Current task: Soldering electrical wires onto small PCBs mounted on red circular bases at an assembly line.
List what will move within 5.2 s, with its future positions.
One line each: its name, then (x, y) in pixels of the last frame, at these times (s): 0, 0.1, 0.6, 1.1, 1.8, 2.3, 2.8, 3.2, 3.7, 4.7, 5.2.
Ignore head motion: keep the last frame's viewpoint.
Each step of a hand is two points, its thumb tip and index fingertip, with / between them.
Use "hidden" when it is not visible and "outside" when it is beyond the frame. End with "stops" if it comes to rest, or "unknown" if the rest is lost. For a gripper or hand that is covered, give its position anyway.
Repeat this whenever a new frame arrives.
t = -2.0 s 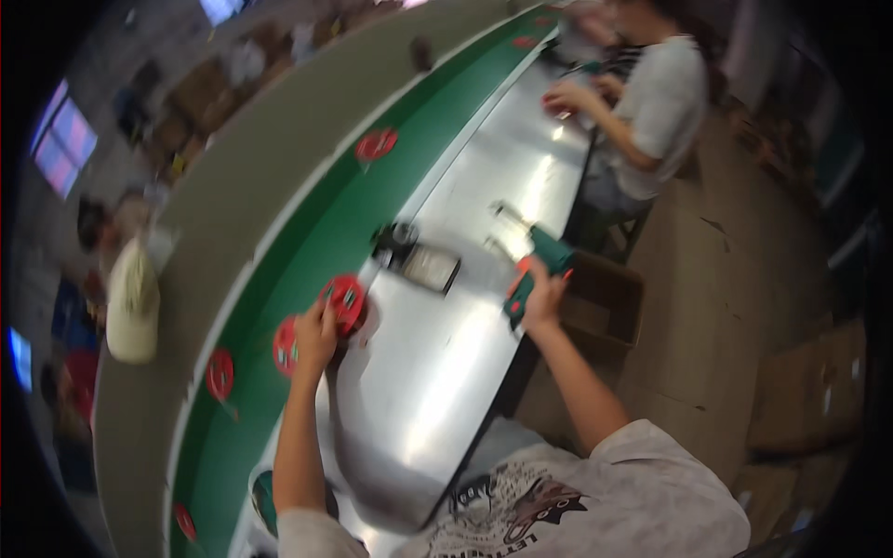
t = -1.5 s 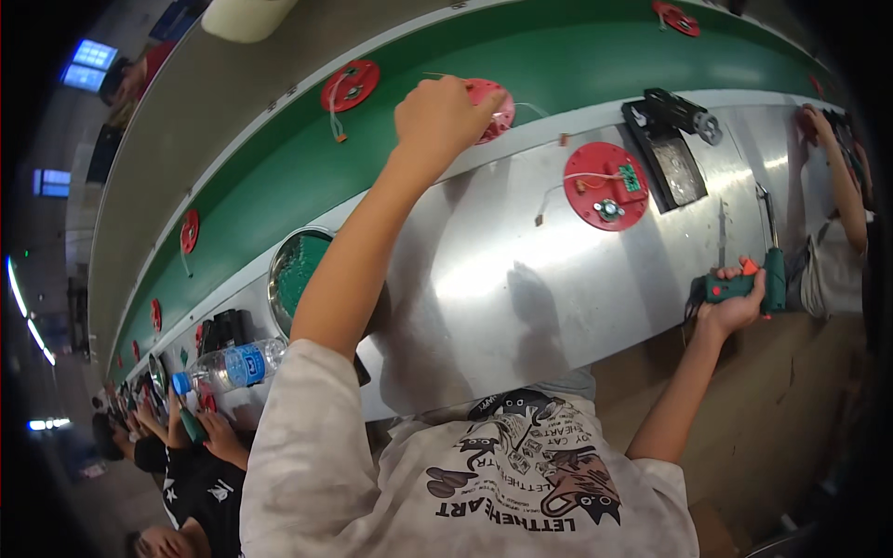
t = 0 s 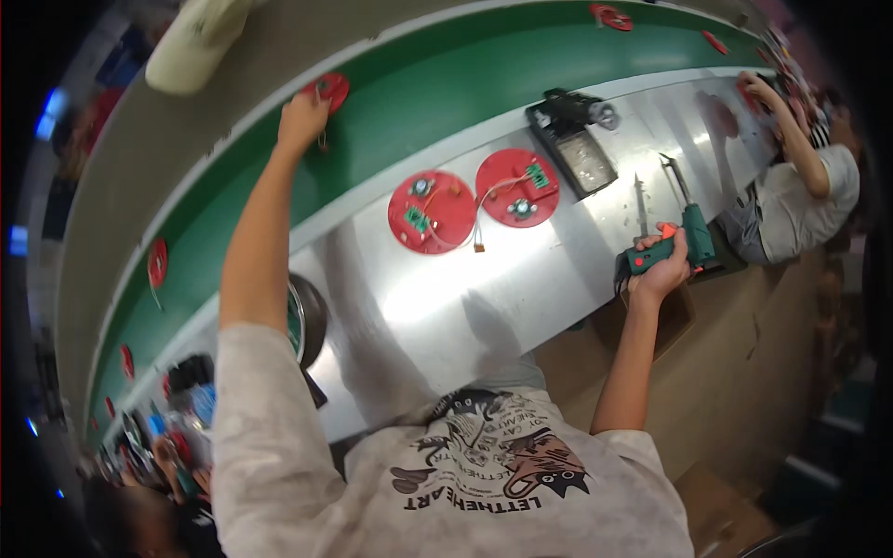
green soldering gun: (694, 240) (669, 234) (668, 231) (680, 227) (678, 214) (682, 210) (683, 211) (685, 216) (682, 213) (527, 336) (523, 337)
red circular base with PCB: (325, 95) (315, 121) (334, 105) (385, 287) (407, 330) (396, 331) (391, 323) stops
left hand: (325, 107)/(313, 113) (320, 110)/(295, 113) (345, 105)/(317, 106) (397, 294)/(371, 255) (405, 309)/(400, 299) (408, 321)/(402, 301) (288, 325)/(277, 300) (265, 304)/(265, 301) (268, 296)/(266, 290) (388, 329)/(385, 327) (389, 328)/(386, 325)
right hand: (679, 230)/(661, 227) (661, 229)/(647, 229) (655, 225)/(640, 227) (661, 213)/(648, 215) (662, 209)/(649, 211) (667, 206)/(653, 206) (673, 214)/(655, 210) (673, 214)/(656, 210) (670, 211)/(653, 210) (514, 362)/(504, 337) (510, 365)/(499, 337)

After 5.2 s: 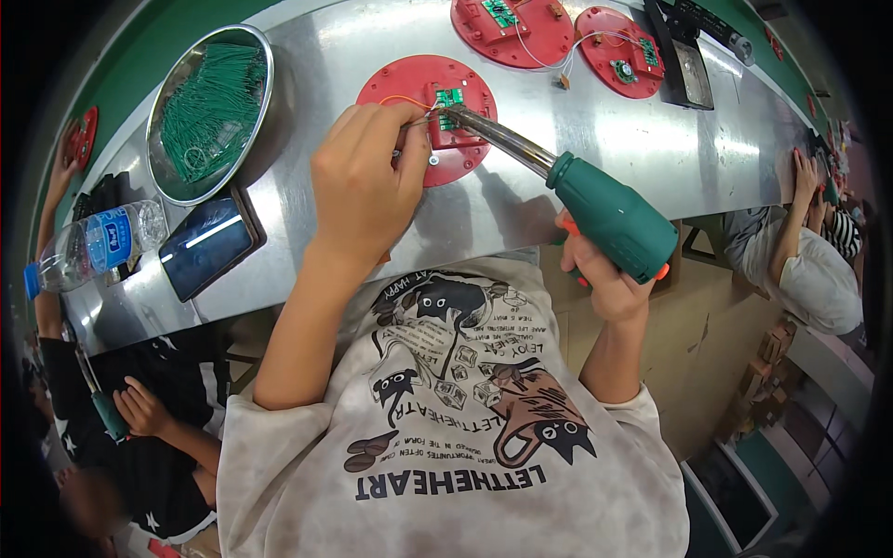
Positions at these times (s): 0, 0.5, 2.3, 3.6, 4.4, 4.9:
green soldering gun: (611, 216) (643, 211) (633, 212) (614, 218) (789, 339) (747, 229)
right hand: (577, 245)/(575, 202) (603, 240)/(594, 191) (600, 239)/(588, 198) (580, 246)/(574, 207) (761, 290)/(775, 260) (727, 205)/(730, 195)

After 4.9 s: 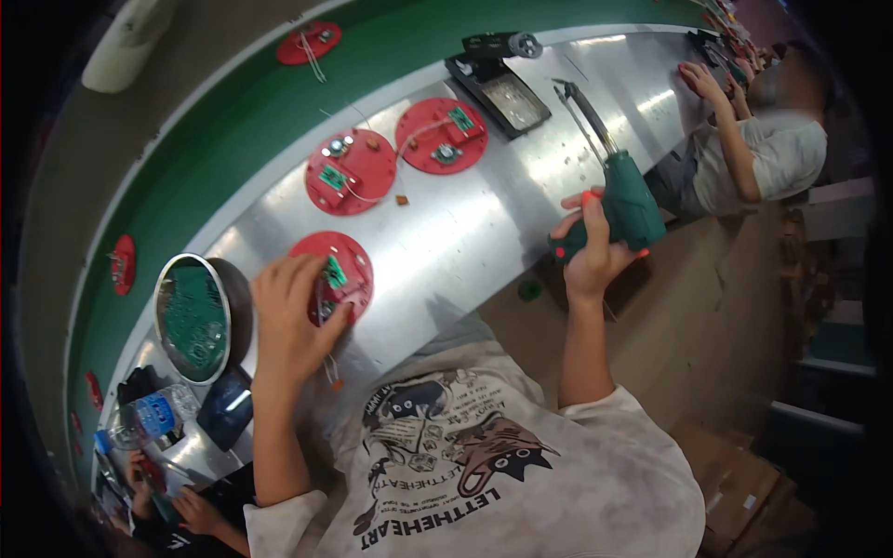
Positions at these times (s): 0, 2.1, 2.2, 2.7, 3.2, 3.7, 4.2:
green soldering gun: (629, 204) (605, 188) (608, 191) (494, 254) (481, 257) (491, 238) (484, 245)
red circular base with PCB: (329, 280) (244, 108) stops
left hand: (335, 304)/(314, 257) (199, 273)/(195, 265) (193, 274)/(190, 266) (326, 288)/(322, 286) stops
right hand: (596, 200)/(597, 187) (582, 191)/(568, 184) (584, 193)/(570, 187) (477, 288)/(458, 248) (473, 289)/(450, 261) (479, 276)/(456, 248) (474, 283)/(449, 249)

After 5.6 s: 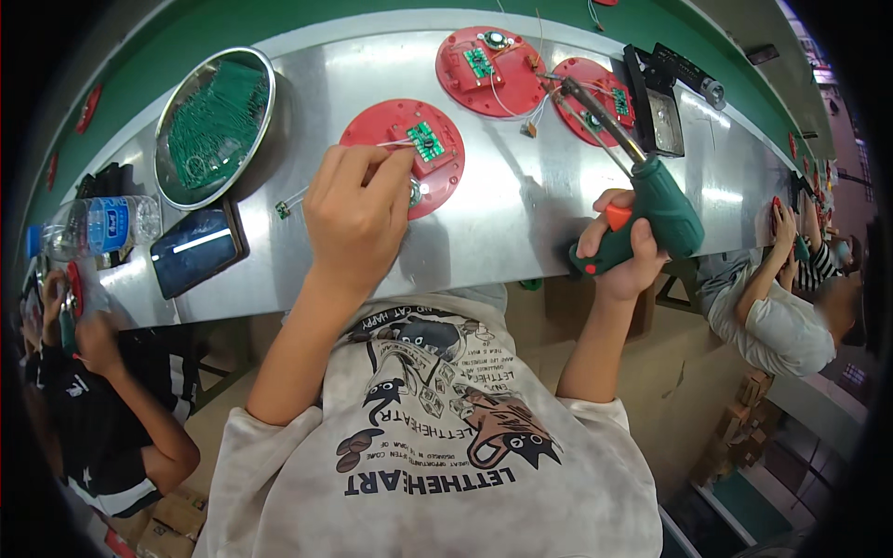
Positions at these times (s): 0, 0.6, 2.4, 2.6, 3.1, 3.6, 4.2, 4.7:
green soldering gun: (664, 209) (680, 217) (683, 213) (650, 227) (543, 219) (544, 211) stops
red circular base with PCB: (402, 158) outside outside stops
left hand: (402, 172)/(408, 155) outside (243, 68)/(252, 56) (331, 123)/(333, 105) (372, 143)/(374, 132) (369, 148)/(376, 129) unknown
right hand: (647, 224)/(619, 194) (668, 221)/(640, 199) (670, 219)/(644, 196) (623, 245)/(607, 195) (512, 249)/(508, 210) (513, 241)/(505, 206) (523, 241)/(520, 193) (519, 242)/(513, 202)

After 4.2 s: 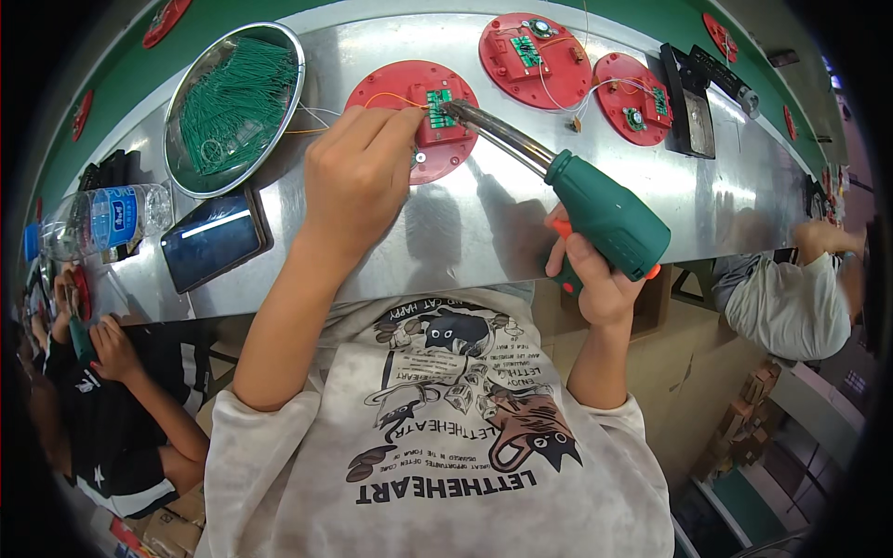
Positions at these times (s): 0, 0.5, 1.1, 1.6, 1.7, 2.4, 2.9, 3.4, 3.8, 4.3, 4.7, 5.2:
green soldering gun: (606, 213) (598, 211) (618, 207) (694, 210) (697, 209) (713, 213) (713, 209) (713, 210) (675, 243) (613, 253) (617, 247) (641, 252)
red circular base with PCB: (534, 60) (534, 60) (534, 60) (534, 60) (534, 60) (477, 110) (454, 140) stops
red circular base with PCB: (412, 121) (412, 121) (412, 121) (412, 121) (418, 121) outside stops
right hand: (571, 240)/(569, 191) (566, 241)/(560, 199) (582, 234)/(573, 186) (670, 216)/(654, 183) (678, 215)/(661, 186) (703, 217)/(677, 193) (702, 217)/(677, 196) (703, 216)/(679, 195) (645, 258)/(635, 209) (581, 272)/(579, 241) (582, 270)/(579, 238) (609, 271)/(602, 230)

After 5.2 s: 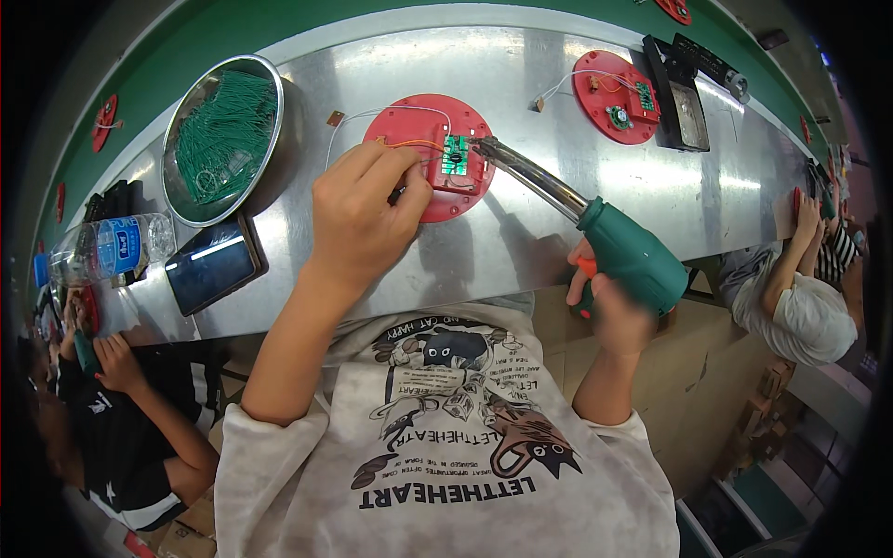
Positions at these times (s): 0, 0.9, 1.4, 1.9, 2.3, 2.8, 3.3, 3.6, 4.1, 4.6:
green soldering gun: (631, 255) (622, 265) (611, 263) (656, 256) (689, 236) (702, 234) (699, 241) (685, 223) (713, 245) (710, 230)
red circular base with PCB: (430, 158) (430, 158) (430, 158) (430, 158) (430, 158) (427, 25) outside stops
red circular base with PCB: outside outside outside outside outside outside outside outside (463, 143) (413, 181)
left hand: (413, 170)/(416, 160) (422, 174)/(427, 162) (430, 169)/(434, 159) (432, 169)/(437, 157) (428, 168)/(431, 160) (415, 43)/(432, 12) outside outside (450, 137)/(442, 128) (296, 109)/(300, 96)
right hand: (597, 278)/(590, 235) (587, 285)/(584, 241) (576, 286)/(575, 247) (624, 275)/(613, 233) (664, 249)/(649, 208) (688, 230)/(673, 211) (688, 236)/(669, 216) (678, 221)/(661, 201) (699, 240)/(678, 219) (700, 229)/(675, 208)

